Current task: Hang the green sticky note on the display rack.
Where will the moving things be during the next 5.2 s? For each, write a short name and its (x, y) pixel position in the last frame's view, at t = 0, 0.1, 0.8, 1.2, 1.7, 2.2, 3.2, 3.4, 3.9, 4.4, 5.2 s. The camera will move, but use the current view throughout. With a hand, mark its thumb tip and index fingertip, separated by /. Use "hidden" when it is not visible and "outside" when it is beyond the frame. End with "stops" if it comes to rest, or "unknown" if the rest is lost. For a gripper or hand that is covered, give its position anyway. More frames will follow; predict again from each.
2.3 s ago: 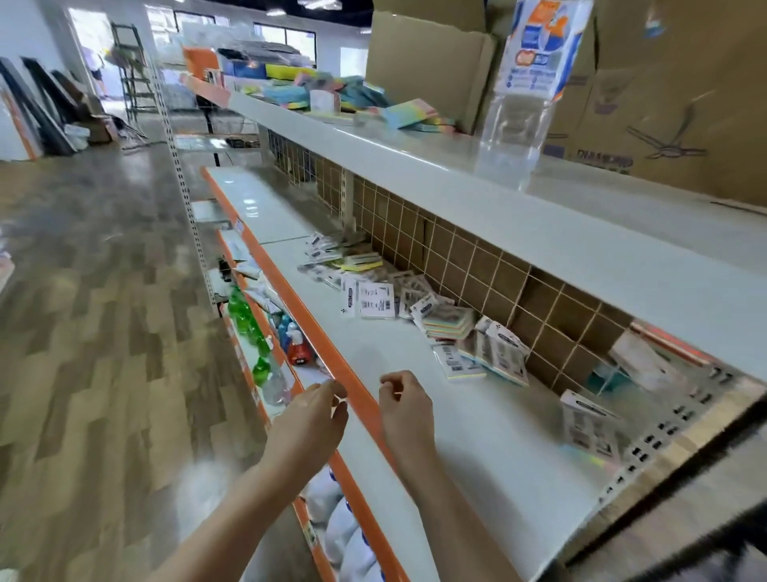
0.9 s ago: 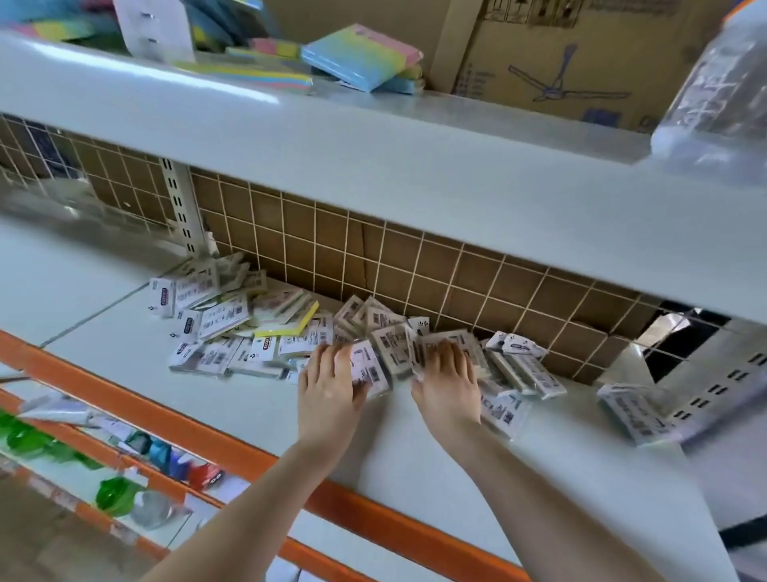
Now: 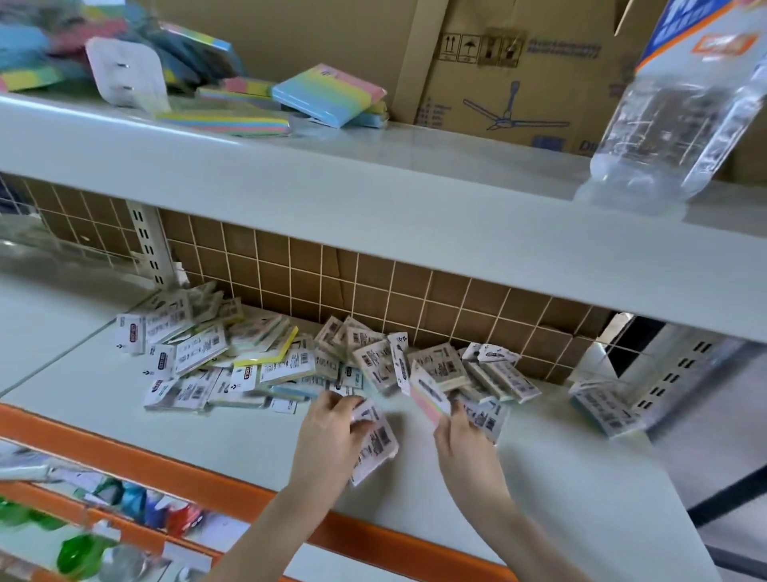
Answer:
green sticky note pack: (374, 444) (384, 443) (404, 450) (398, 454) (404, 471) (407, 471) (491, 453) (595, 501) outside hidden hidden
pink sticky note pack: (429, 396) (443, 414) (464, 446) (464, 446) (461, 449) (457, 448) (533, 462) (623, 501) outside hidden hidden
left hand: (372, 429)/(360, 410) (385, 427)/(382, 410) (350, 466)/(386, 459) (385, 467)/(373, 434) (383, 466)/(385, 440) (403, 445)/(378, 415) (465, 427)/(472, 428) (557, 450)/(573, 455) outside unknown
right hand: (439, 425)/(441, 409) (465, 418)/(463, 411) (492, 447)/(487, 453) (480, 440)/(484, 443) (468, 444)/(473, 440) (467, 446)/(473, 433) (559, 453)/(549, 454) (651, 489)/(635, 466) outside unknown

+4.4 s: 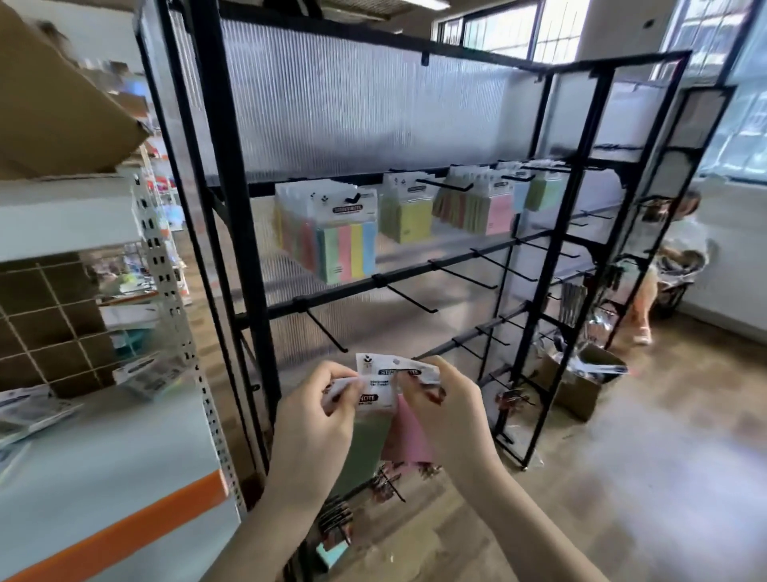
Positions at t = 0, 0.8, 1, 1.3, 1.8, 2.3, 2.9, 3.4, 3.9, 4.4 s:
green sticky note pack: (363, 434) (427, 300) (443, 289) (477, 276) (512, 238) (511, 236) (507, 233) (490, 234) (502, 241) (569, 237)
pink sticky note pack: (406, 416) (456, 269) (475, 255) (509, 246) (547, 200) (545, 196) (540, 199) (512, 197) (502, 204) (504, 207)
left hand: (372, 378)/(368, 387) (427, 255)/(427, 257) (445, 246)/(447, 249) (485, 234)/(486, 237) (526, 199)/(529, 194) (524, 194)/(531, 185) (524, 190)/(525, 182) (504, 198)/(503, 192) (513, 207)/(510, 207) (585, 201)/(589, 196)
right hand: (396, 374)/(399, 375) (453, 244)/(450, 248) (477, 232)/(472, 239) (512, 222)/(506, 234) (536, 182)/(540, 184) (533, 176)/(531, 185) (526, 179)/(530, 187) (507, 184)/(511, 184) (508, 191)/(514, 185) (588, 188)/(576, 202)

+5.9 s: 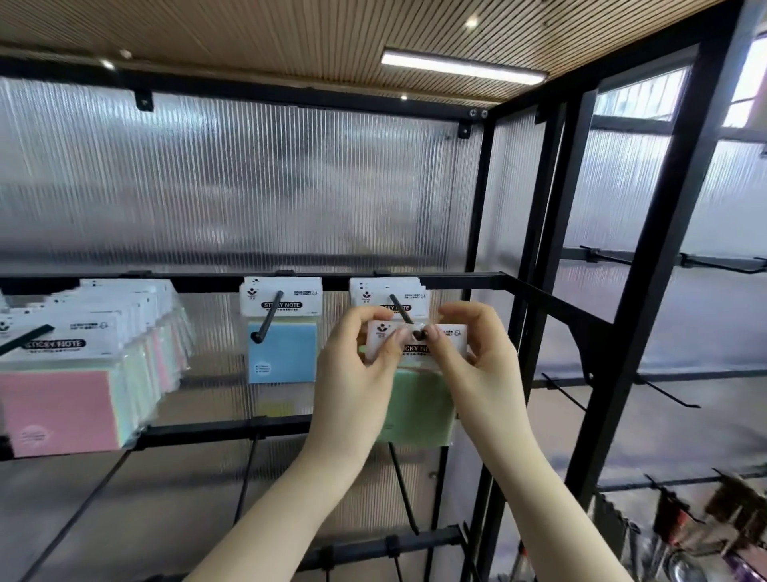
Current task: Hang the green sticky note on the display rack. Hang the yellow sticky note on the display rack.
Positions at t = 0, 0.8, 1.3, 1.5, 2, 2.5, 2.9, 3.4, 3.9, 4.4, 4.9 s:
green sticky note pack: (416, 390) (391, 342) (405, 348) (405, 348) (405, 348) hidden hidden hidden hidden hidden hidden
left hand: (409, 329)/(402, 317) (362, 348)/(356, 346) (306, 448)/(320, 438) (223, 479)/(241, 471) outside unknown
right hand: (426, 327)/(434, 314) (404, 360)/(419, 341) (376, 417)/(370, 413) (311, 429)/(301, 429) outside outside unknown

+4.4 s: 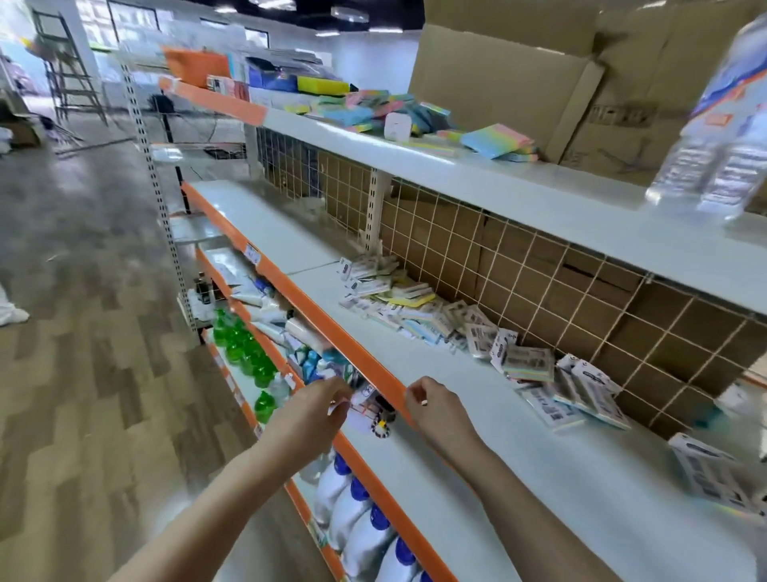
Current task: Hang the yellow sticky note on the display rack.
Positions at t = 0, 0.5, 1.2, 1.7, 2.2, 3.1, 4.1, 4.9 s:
yellow sticky note pack: hidden (375, 284) (375, 284) (379, 287) (377, 281) (373, 296) (394, 275) (566, 530)
yellow sticky note pack: hidden hidden (400, 285) (401, 293) (402, 293) (405, 324) (437, 336) (566, 547)
left hand: (345, 396)/(353, 387) (348, 326)/(353, 318) (359, 289)/(367, 278) (371, 303)/(370, 290) (361, 285)/(370, 277) (367, 294)/(371, 280) (411, 268)/(394, 269) (641, 492)/(645, 517)
right hand: (407, 389)/(407, 395) (394, 321)/(389, 320) (397, 287)/(408, 274) (389, 326)/(397, 305) (408, 298)/(413, 294) (410, 340)/(423, 320) (464, 331)/(452, 344) (618, 513)/(623, 568)

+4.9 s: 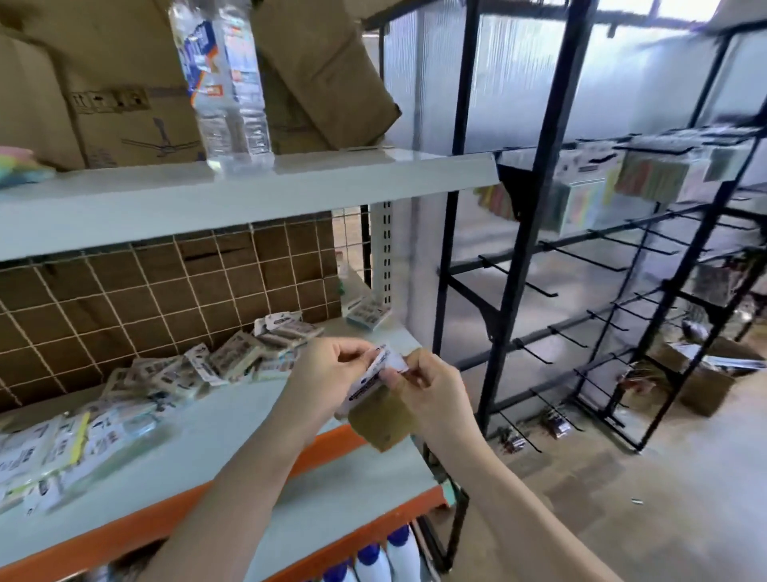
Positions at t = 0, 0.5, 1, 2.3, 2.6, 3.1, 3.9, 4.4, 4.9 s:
yellow sticky note pack: (375, 406) (531, 378) (584, 292) (669, 216) (696, 197) (701, 174) (708, 170) (713, 168) (714, 165)
yellow sticky note pack: (383, 413) (534, 384) (586, 295) (671, 216) (698, 198) (703, 175) (710, 170) (715, 168) (715, 166)
left hand: (377, 344)/(390, 353) (533, 328)/(530, 338) (592, 250)/(593, 257) (662, 190)/(662, 195) (690, 170)/(689, 173) (693, 142)/(685, 148) (690, 139)/(697, 140) (689, 140)/(696, 143) (702, 135)/(699, 135)
right hand: (379, 366)/(403, 386) (540, 339)/(555, 367) (592, 264)/(600, 256) (679, 185)/(666, 208) (692, 171)/(681, 183) (691, 147)/(697, 151) (691, 146)/(688, 150) (697, 143)/(696, 139) (694, 144)/(694, 139)

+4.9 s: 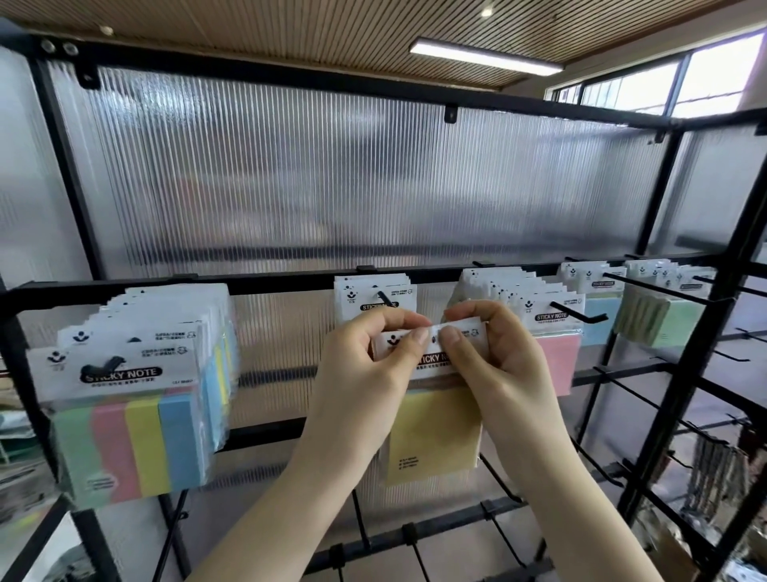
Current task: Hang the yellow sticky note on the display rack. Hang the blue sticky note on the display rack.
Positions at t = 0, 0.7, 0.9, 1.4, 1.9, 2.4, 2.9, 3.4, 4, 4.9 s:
yellow sticky note pack: (431, 412) (406, 381) (397, 370) (381, 339) (378, 345) (378, 345) (378, 345) hidden hidden hidden
yellow sticky note pack: (434, 414) (409, 383) (399, 373) (382, 340) (380, 347) (380, 347) (380, 347) hidden hidden hidden
left hand: (440, 320)/(442, 316) (399, 327)/(367, 307) (380, 332)/(344, 319) (362, 313)/(341, 332) (345, 410)/(346, 422) (255, 527)/(259, 550) outside outside outside outside
right hand: (444, 331)/(444, 321) (424, 339)/(445, 310) (412, 335)/(437, 312) (395, 314)/(417, 313) (410, 408)/(410, 410) (304, 477)/(298, 493) outside outside outside outside

